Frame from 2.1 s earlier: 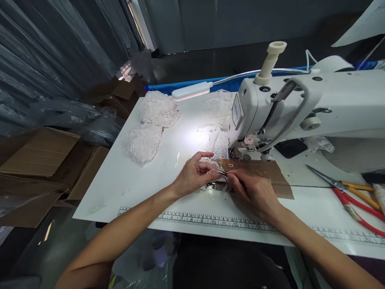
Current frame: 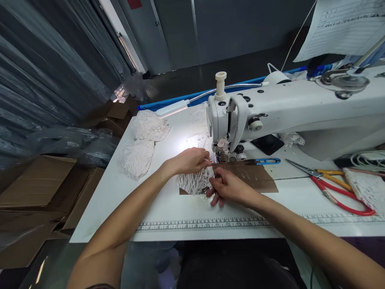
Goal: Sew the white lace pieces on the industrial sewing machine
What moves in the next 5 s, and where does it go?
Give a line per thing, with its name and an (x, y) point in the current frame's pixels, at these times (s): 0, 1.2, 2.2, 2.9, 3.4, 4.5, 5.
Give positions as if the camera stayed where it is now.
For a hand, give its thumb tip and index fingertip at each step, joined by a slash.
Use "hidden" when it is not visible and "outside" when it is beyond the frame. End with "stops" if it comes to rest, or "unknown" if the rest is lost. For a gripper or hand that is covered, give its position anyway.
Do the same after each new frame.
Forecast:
white lace piece: (196, 180) (202, 174) (203, 171) (204, 172) (206, 177) (192, 191) (199, 175)
left hand: (213, 166)/(208, 166) (217, 191)/(213, 191) (220, 189)/(220, 189) (216, 181)/(217, 178) (226, 201)/(216, 186) (201, 165)/(192, 173) (207, 148)/(209, 146)
right hand: (208, 181)/(209, 183) (227, 179)/(216, 170) (230, 173)/(222, 165) (237, 184)/(226, 188) (238, 181)/(227, 184) (199, 193)/(207, 194) (219, 183)/(211, 179)

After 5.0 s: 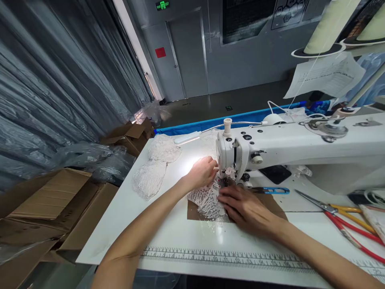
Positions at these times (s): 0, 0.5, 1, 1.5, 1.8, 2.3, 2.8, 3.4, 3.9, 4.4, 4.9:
left hand: (216, 172)/(217, 171) (219, 166)/(219, 168) (219, 211)/(216, 211) (222, 213)/(225, 211) (219, 209)/(222, 208) (224, 220)/(225, 220) (221, 214)/(225, 213) (224, 216)/(229, 212) (222, 209)/(225, 207) (224, 214)/(225, 213) (225, 215)/(223, 206)
right hand: (228, 210)/(220, 204) (238, 200)/(224, 191) (233, 204)/(221, 197) (241, 199)/(229, 190) (240, 201)/(227, 195) (233, 208)/(223, 201) (246, 200)/(233, 193) (238, 209)/(224, 199) (242, 217)/(229, 216) (242, 218)/(229, 216) (240, 216)/(225, 209)

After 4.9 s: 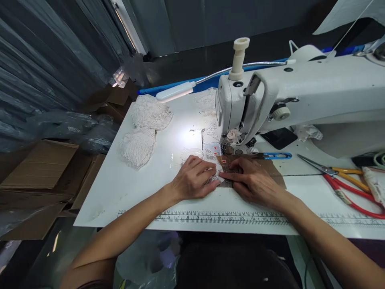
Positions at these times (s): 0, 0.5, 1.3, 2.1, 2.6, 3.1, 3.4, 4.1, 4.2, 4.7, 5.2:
white lace piece: (205, 164) (206, 163) (209, 163) (212, 157) (213, 154) (212, 154) (212, 153) (211, 154) (212, 153) (211, 150) (210, 144)
left hand: (220, 182)/(218, 174) (215, 178)/(215, 168) (216, 175)/(216, 163) (222, 169)/(223, 157) (221, 165)/(222, 154) (219, 164)/(222, 153) (219, 164)/(222, 154) (220, 164)/(221, 153) (219, 163)/(221, 154) (218, 163)/(223, 160) (220, 158)/(220, 155)
right hand: (235, 181)/(219, 176) (234, 182)/(221, 177) (233, 182)/(220, 177) (235, 176)/(221, 171) (234, 174)/(222, 167) (234, 172)/(221, 164) (233, 173)/(221, 166) (233, 173)/(221, 166) (234, 174)/(222, 166) (233, 173)/(222, 165) (231, 165)/(223, 155)

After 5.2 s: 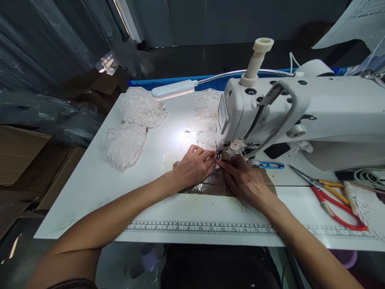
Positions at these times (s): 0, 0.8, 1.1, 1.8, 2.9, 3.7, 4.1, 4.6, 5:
left hand: (215, 165)/(214, 161) (213, 161)/(215, 162) (213, 159)/(214, 161) (216, 167)/(217, 166) (216, 169)/(218, 169) (217, 169)/(217, 169) (214, 173)/(217, 170) (212, 172)/(217, 167) (211, 172)/(216, 163)
right hand: (226, 172)/(217, 161) (231, 172)/(225, 168) (224, 176)/(215, 166) (227, 179)/(216, 171) (230, 174)/(219, 167) (233, 173)/(219, 165) (230, 177)/(217, 168) (226, 175)/(216, 166) (225, 172)/(217, 163)

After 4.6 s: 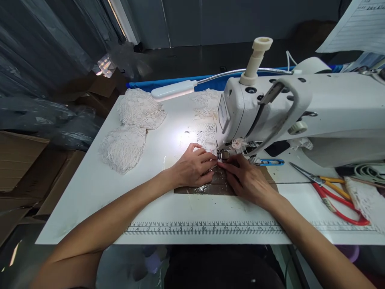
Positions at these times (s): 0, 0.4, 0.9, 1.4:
left hand: (214, 172)/(219, 166) (213, 172)/(218, 163) (213, 172)/(217, 159) (213, 173)/(219, 155)
right hand: (228, 174)/(218, 165) (227, 171)/(219, 163) (235, 156)/(232, 158) (254, 154)/(252, 152)

